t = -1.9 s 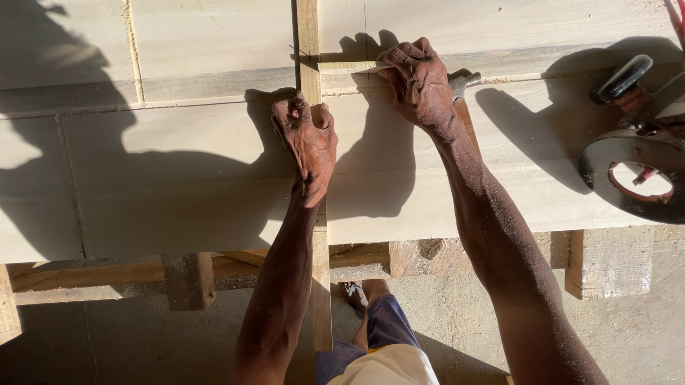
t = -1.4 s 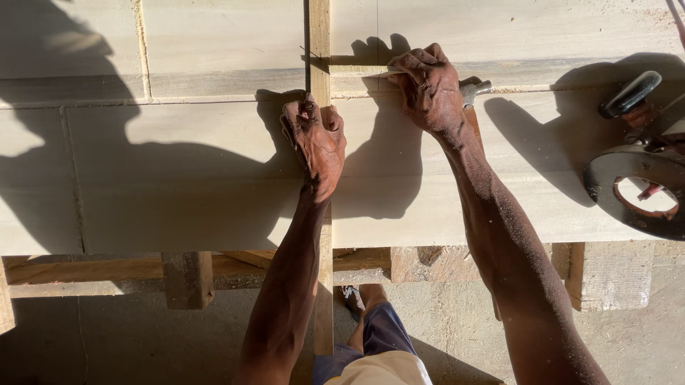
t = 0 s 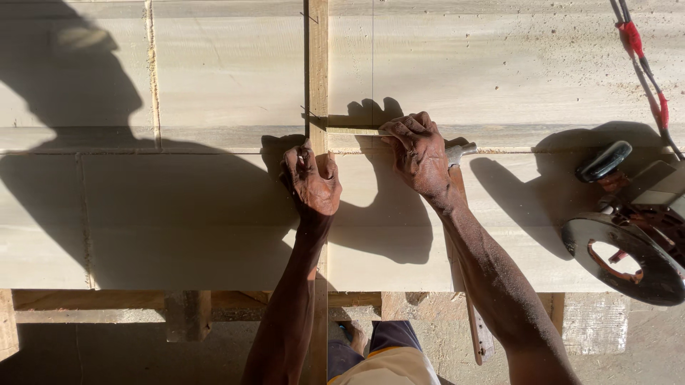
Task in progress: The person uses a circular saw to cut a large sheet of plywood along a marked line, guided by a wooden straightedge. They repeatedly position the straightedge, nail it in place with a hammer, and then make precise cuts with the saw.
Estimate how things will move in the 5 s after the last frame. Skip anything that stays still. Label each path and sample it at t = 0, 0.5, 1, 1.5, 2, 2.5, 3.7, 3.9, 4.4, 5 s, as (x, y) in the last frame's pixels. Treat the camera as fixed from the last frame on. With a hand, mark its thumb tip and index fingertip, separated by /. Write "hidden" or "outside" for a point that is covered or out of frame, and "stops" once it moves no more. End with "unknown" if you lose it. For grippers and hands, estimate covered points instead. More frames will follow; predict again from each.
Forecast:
long wooden straightedge: (319, 171) (319, 139) (321, 135) (320, 133) (320, 134) (320, 137) (323, 179) stops
small wooden spacer block: (364, 132) (371, 24) (365, 25) (365, 25) (365, 24) (364, 25) (366, 133) stops
left hand: (332, 157)/(310, 139) (330, 160)/(309, 146) (331, 164)/(310, 149) (332, 164)/(312, 148) (333, 170)/(313, 150) (332, 174)/(310, 154) (336, 161)/(314, 142) stops
right hand: (389, 138)/(382, 131) (407, 35)/(394, 26) (398, 29)/(389, 21) (391, 30)/(388, 20) (395, 29)/(389, 22) (396, 33)/(388, 24) (391, 135)/(388, 132) stops

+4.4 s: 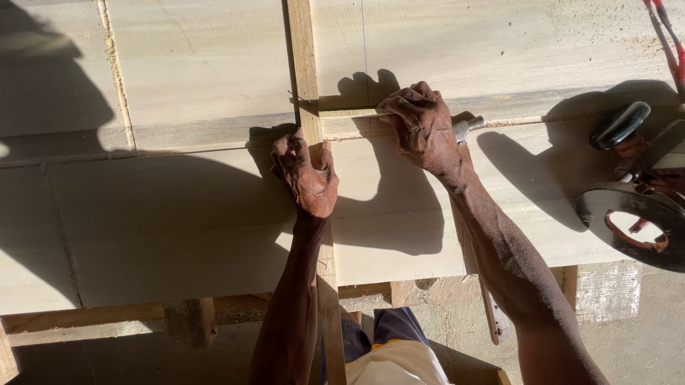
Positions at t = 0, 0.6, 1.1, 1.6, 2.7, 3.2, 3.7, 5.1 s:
long wooden straightedge: (316, 166) (315, 166) (314, 164) (309, 133) (308, 124) (310, 125) (309, 126) (317, 163)
small wooden spacer block: (359, 113) (357, 114) (357, 114) (376, 15) outside outside outside (358, 110)
right hand: (386, 113)/(382, 110) (384, 113)/(380, 111) (384, 114)/(380, 111) (410, 27)/(402, 19) outside outside outside (387, 107)/(381, 106)

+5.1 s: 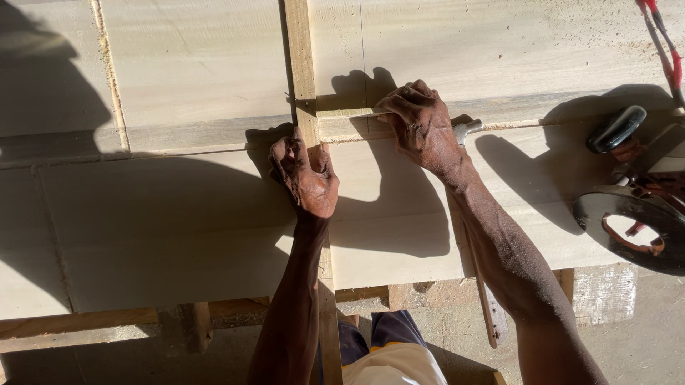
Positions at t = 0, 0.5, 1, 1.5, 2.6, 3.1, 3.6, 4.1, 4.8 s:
long wooden straightedge: (315, 166) (313, 165) (313, 129) (314, 124) (313, 116) (312, 106) (314, 130) stops
small wooden spacer block: (356, 112) (374, 65) (374, 65) (374, 65) (374, 65) (374, 65) (374, 65) (360, 35) outside
claw hammer with wooden handle: (461, 227) (461, 227) (465, 216) (391, 182) (388, 157) (357, 56) (471, 61) (482, 69) (482, 69)
left hand: (327, 147)/(297, 128) (326, 148)/(296, 128) (330, 135)/(300, 121) (320, 134)/(307, 122) (327, 136)/(303, 121) (321, 117)/(313, 90) (329, 111)/(304, 85) (346, 291)/(319, 274) (349, 300)/(324, 284)
right hand: (385, 110)/(380, 109) (415, 100)/(442, 61) (456, 224)/(463, 213) (387, 203)/(388, 176) (391, 169)/(387, 120) (368, 85)/(352, 15) (465, 94)/(474, 46) (400, 41)/(404, 29) outside

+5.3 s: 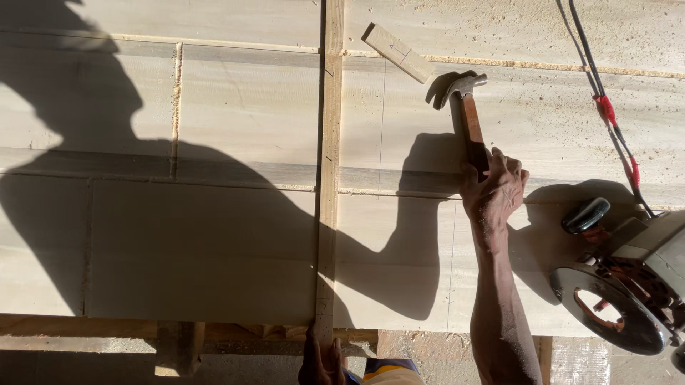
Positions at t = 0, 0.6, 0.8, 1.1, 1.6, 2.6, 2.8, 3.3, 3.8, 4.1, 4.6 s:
long wooden straightedge: (329, 180) (340, 162) (350, 168) (356, 166) (362, 167) (333, 181) (329, 182) (338, 173) (335, 185) (328, 195) (323, 203)
small wooden spacer block: (398, 53) (398, 53) (398, 53) (398, 53) (398, 53) (398, 53) (398, 53) (398, 53) (398, 53) (403, 67) (386, 164)
claw hammer with wooden handle: (477, 158) (436, 101) (432, 84) (430, 81) outside (452, 114) (330, 186) (320, 194) (478, 151) (494, 137) (494, 137)
left hand: (338, 339)/(314, 317) (341, 320)/(320, 297) (352, 333)/(330, 309) (354, 334)/(337, 309) (354, 338)/(340, 314) (338, 346)/(316, 319) (337, 342)/(314, 315) (339, 346)/(317, 319) (317, 313)/(306, 299) (337, 252)/(319, 231) (333, 253)/(321, 233)
right hand: (468, 157)/(489, 145) (421, 99)/(419, 64) (409, 85)/(400, 49) (396, 79)/(389, 46) outside (444, 123)/(455, 88) (343, 203)/(334, 163) (317, 211)/(326, 173) (469, 172)/(488, 140) (420, 82)/(439, 50) (411, 171)/(411, 161)

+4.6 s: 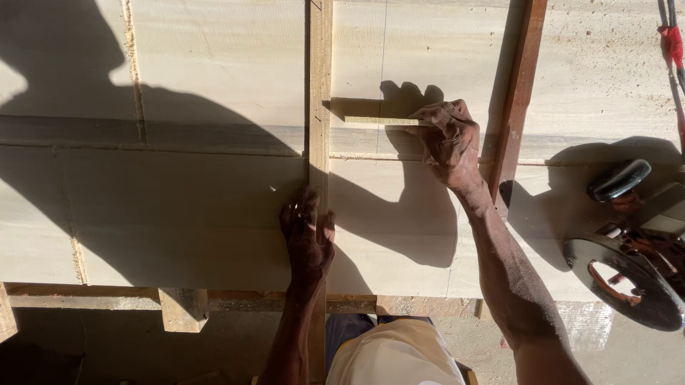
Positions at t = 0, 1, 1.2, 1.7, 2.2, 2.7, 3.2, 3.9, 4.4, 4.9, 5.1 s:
long wooden straightedge: (319, 160) (322, 147) (321, 148) (319, 149) (320, 148) (320, 149) (315, 153) (317, 141) (326, 143) (327, 157) (325, 149)
small wooden spacer block: (385, 121) (388, 85) (390, 8) (377, 6) (376, 8) (375, 7) (373, 6) outside stops
claw hammer with wooden handle: (518, 91) (518, 91) (518, 91) (518, 91) (518, 91) (518, 91) (518, 91) (496, 104) (376, 73) (422, 98) (495, 122)
left hand: (330, 216)/(316, 195) (330, 198)/(324, 176) (330, 201)/(321, 177) (334, 100)/(295, 73) (336, 70)/(310, 44) (335, 71)/(306, 45) (329, 68)/(300, 43) (334, 67)/(310, 44) (331, 70)/(314, 40) (346, 75)/(328, 55) (346, 61)/(321, 43)
right hand: (417, 125)/(418, 113) (412, 94)/(419, 84) (422, 22)/(426, 11) (402, 22)/(414, 6) (401, 25)/(412, 8) (402, 23)/(410, 6) (398, 23)/(406, 3) (502, 98)/(480, 88) (376, 89)/(371, 15) (418, 86)/(432, 36) (495, 96)/(527, 52)

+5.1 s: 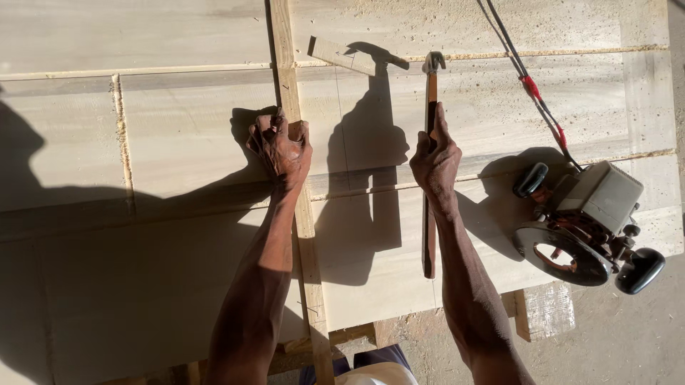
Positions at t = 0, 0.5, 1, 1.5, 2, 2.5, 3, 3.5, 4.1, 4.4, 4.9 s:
long wooden straightedge: (302, 198) (273, 139) (309, 230) stops
claw hammer with wooden handle: (431, 155) (461, 126) stops
gray electric router with black handles: (586, 219) (586, 219) (568, 219) (572, 256) (405, 162) (378, 158) (358, 168) (360, 172) (364, 176) (366, 173) (365, 161)
left hand: (306, 126)/(284, 115) (284, 127)/(270, 113) (514, 183)/(486, 189) (537, 237)/(534, 194) (325, 172)/(315, 165) (310, 167)/(297, 150) (290, 151)/(283, 151) (293, 146)/(288, 132) (305, 153)/(292, 143) (304, 153)/(283, 136) (309, 141)/(299, 130)
right hand: (426, 137)/(439, 104) (587, 251)/(600, 238) (597, 252)/(576, 267) (539, 267)/(522, 259) (450, 168)/(442, 160) (424, 149)/(415, 153) (416, 142)/(408, 140) (416, 146)/(410, 130) (416, 150)/(413, 132) (417, 151)/(414, 134) (418, 140)/(414, 123)

